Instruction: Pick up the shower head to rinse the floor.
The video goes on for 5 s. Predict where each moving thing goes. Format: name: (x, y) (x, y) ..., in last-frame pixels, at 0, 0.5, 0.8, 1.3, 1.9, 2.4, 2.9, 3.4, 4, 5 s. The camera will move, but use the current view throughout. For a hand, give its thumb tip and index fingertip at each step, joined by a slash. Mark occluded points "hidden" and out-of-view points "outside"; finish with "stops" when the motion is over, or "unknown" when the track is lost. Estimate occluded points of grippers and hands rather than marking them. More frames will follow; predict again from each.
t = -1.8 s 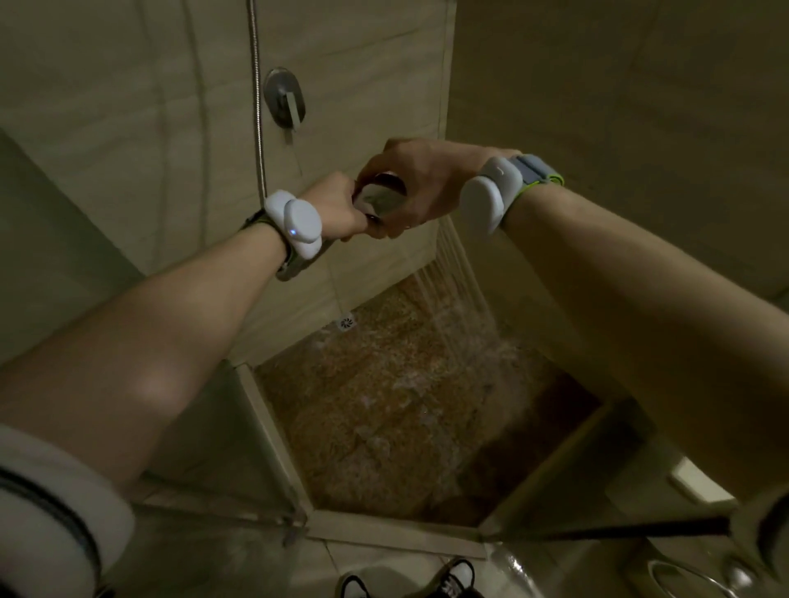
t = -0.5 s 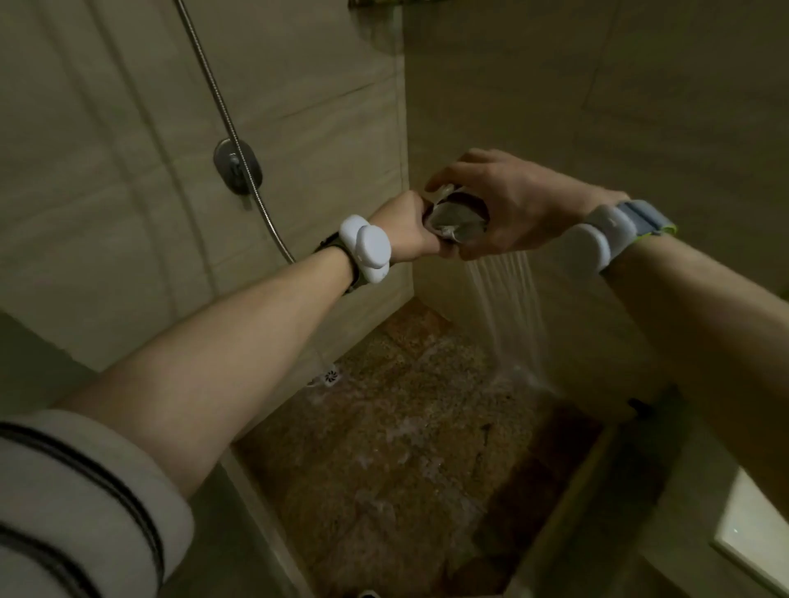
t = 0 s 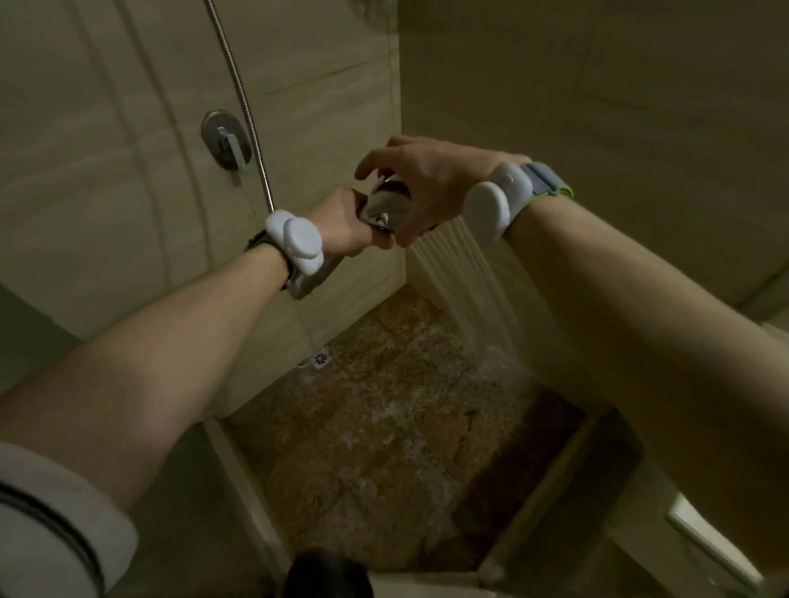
chrome handheld shower head: (387, 207) (386, 192) (384, 182) (378, 179) (374, 190) (367, 183) (363, 187) (367, 198) (369, 212) (376, 211)
left hand: (393, 242)/(382, 238) (388, 228)/(376, 224) (383, 219)/(374, 212) (374, 212)/(360, 205) (369, 218)/(352, 215) (362, 212)/(343, 208) (354, 212)/(335, 209) (366, 236)/(352, 230) (372, 247)/(358, 243) (379, 248)/(364, 247)
right hand: (397, 242)/(362, 172) (393, 230)/(358, 155) (393, 221)/(359, 145) (386, 222)/(354, 143) (378, 227)/(351, 155) (374, 223)/(345, 146) (369, 226)/(342, 147) (373, 235)/(346, 171) (378, 250)/(349, 187) (383, 250)/(354, 190)

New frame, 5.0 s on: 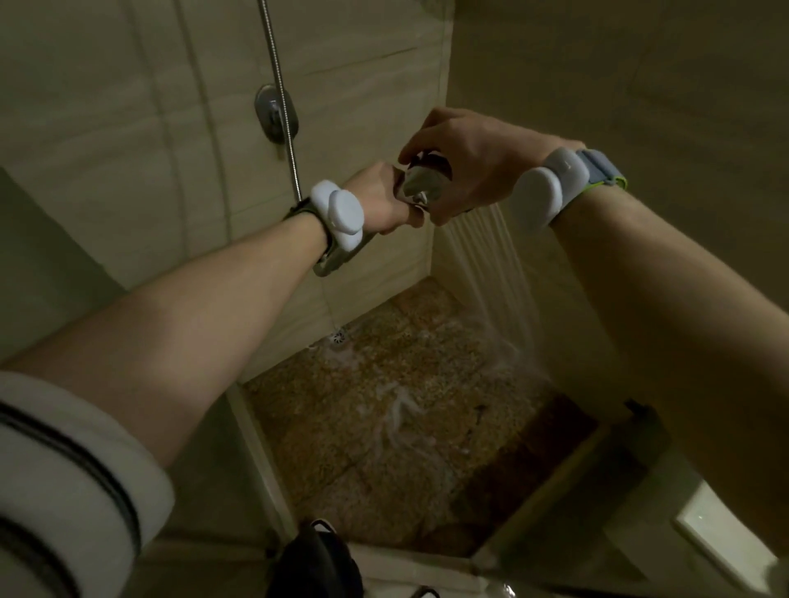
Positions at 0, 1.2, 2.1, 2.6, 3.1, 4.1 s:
chrome handheld shower head: (424, 184) (418, 212) (406, 228) (395, 240) (387, 253) (378, 256)
left hand: (421, 221)/(408, 218) (415, 247)/(410, 243) (404, 263)/(399, 259) (391, 274)/(386, 271) (386, 285)/(376, 282) (366, 281)/(354, 274)
right hand: (427, 221)/(405, 162) (426, 241)/(409, 194) (412, 257)/(392, 206) (397, 270)/(385, 231) (390, 284)/(378, 248) (377, 286)/(374, 247)

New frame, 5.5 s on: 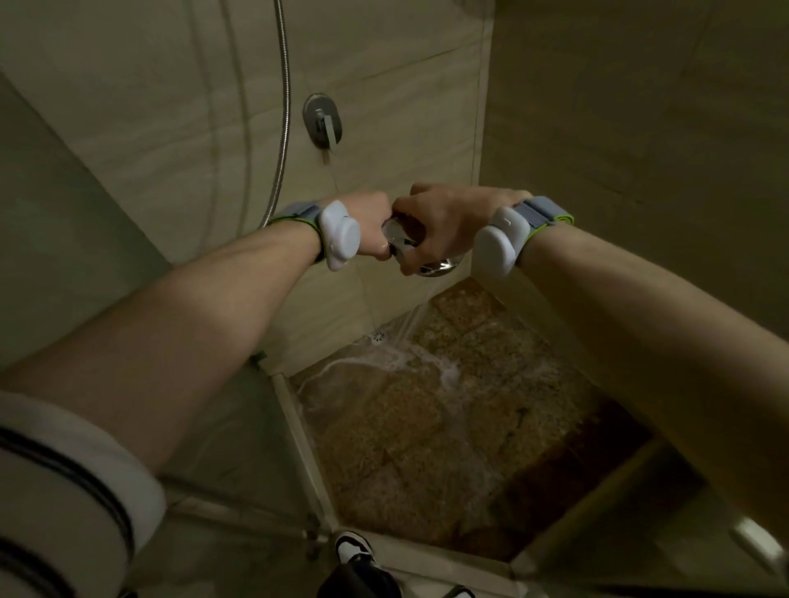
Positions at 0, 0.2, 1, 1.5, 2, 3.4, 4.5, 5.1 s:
chrome handheld shower head: (401, 234) (405, 237) (418, 224) (420, 211) (419, 212) (438, 195) (442, 185) (433, 180)
left hand: (385, 252)/(374, 244) (390, 260)/(378, 249) (415, 262)/(405, 258) (414, 249)/(411, 247) (416, 251)/(420, 255) (439, 231)/(432, 236) (449, 218)/(433, 221) (437, 216)/(420, 216)
right hand: (398, 267)/(397, 230) (402, 265)/(404, 238) (419, 253)/(424, 217) (424, 240)/(427, 200) (423, 238)/(413, 188) (441, 221)/(424, 165) (442, 223)/(423, 161) (422, 217)/(412, 148)

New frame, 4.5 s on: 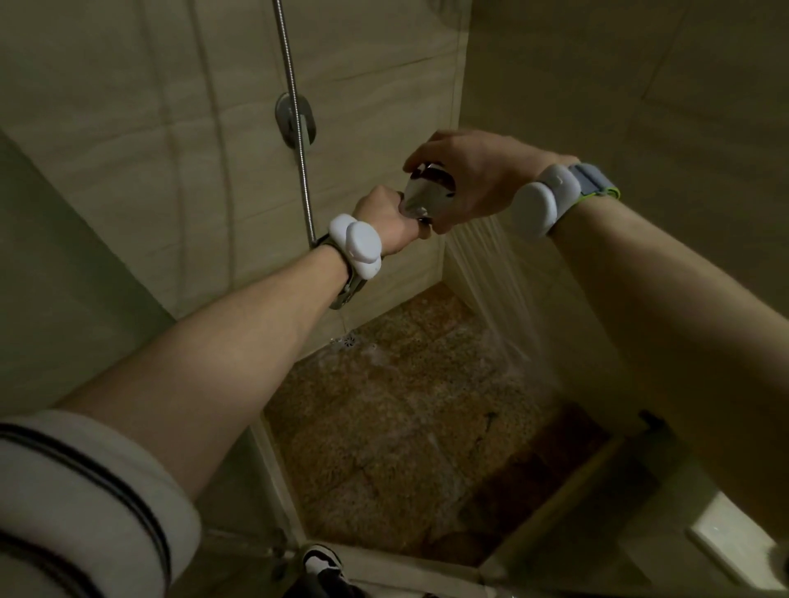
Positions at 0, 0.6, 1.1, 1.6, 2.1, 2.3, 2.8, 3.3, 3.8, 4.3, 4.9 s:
chrome handheld shower head: (424, 196) (416, 191) (409, 185) (407, 179) (402, 178) (404, 177) (404, 176) (405, 185) (407, 209) (406, 225) (402, 235)
left hand: (430, 230)/(414, 232) (418, 227)/(402, 226) (406, 217)/(389, 220) (409, 213)/(393, 215) (405, 207)/(388, 212) (408, 206)/(389, 212) (403, 202)/(382, 208) (407, 218)/(387, 216) (405, 244)/(396, 241) (406, 260)/(393, 257) (403, 265)/(389, 262)
right hand: (425, 235)/(406, 171) (406, 229)/(395, 157) (414, 224)/(391, 142) (409, 215)/(385, 129) (408, 217)/(382, 131) (407, 215)/(383, 128) (410, 211)/(386, 126) (406, 221)/(384, 146) (406, 248)/(386, 176) (405, 263)/(389, 193) (405, 265)/(390, 199)

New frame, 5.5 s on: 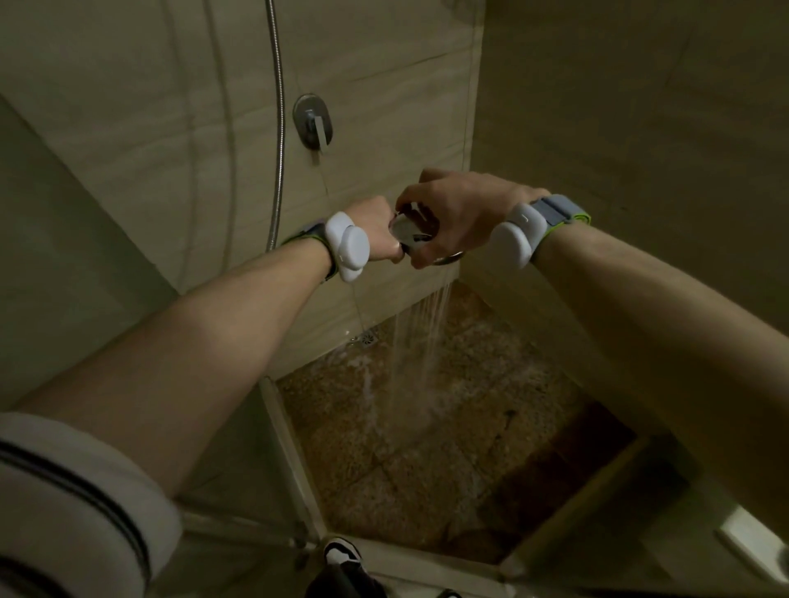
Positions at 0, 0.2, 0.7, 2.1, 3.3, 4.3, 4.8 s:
chrome handheld shower head: (411, 229) (409, 226) (404, 238) (396, 235) (394, 234) stops
left hand: (397, 254)/(385, 246) (394, 246)/(382, 239) (391, 260)/(377, 250) (376, 253)/(363, 244) (373, 252)/(360, 243) (372, 244)/(362, 239) (376, 242)/(365, 235)
right hand: (410, 259)/(402, 207) (408, 258)/(400, 207) (401, 267)/(394, 222) (387, 268)/(391, 219) (385, 266)/(389, 216) (387, 264)/(390, 211) (387, 261)/(391, 210)

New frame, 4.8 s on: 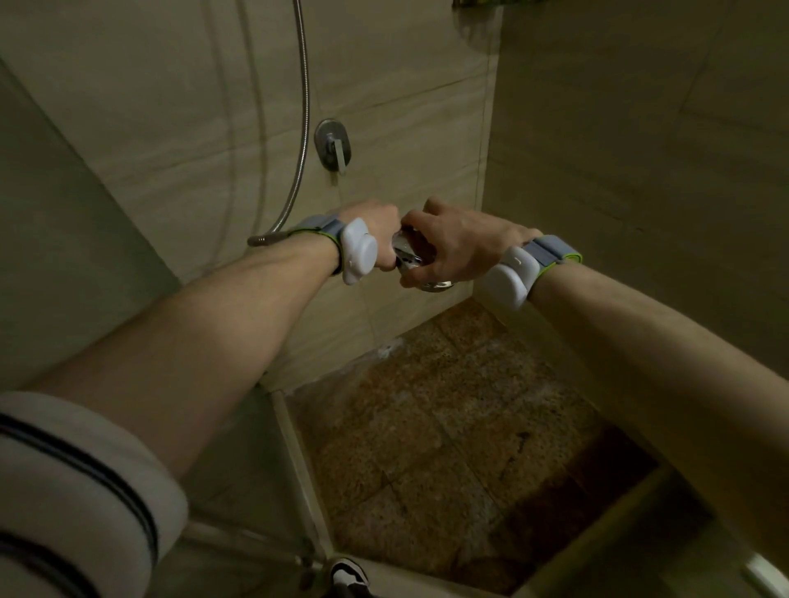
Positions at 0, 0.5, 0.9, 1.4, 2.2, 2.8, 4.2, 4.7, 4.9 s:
left hand: (390, 261)/(379, 254) (388, 259)/(378, 254) (389, 260)/(380, 254) (390, 258)/(380, 253) (388, 259)/(378, 255) (388, 259)/(377, 253) (384, 255)/(376, 251) (371, 269)/(368, 257) (373, 268)/(371, 259)
right hand: (400, 279)/(405, 229) (402, 279)/(407, 230) (402, 280)/(408, 231) (401, 279)/(407, 231) (401, 282)/(405, 230) (401, 283)/(408, 234) (396, 284)/(404, 235) (390, 289)/(401, 238) (392, 292)/(403, 241)

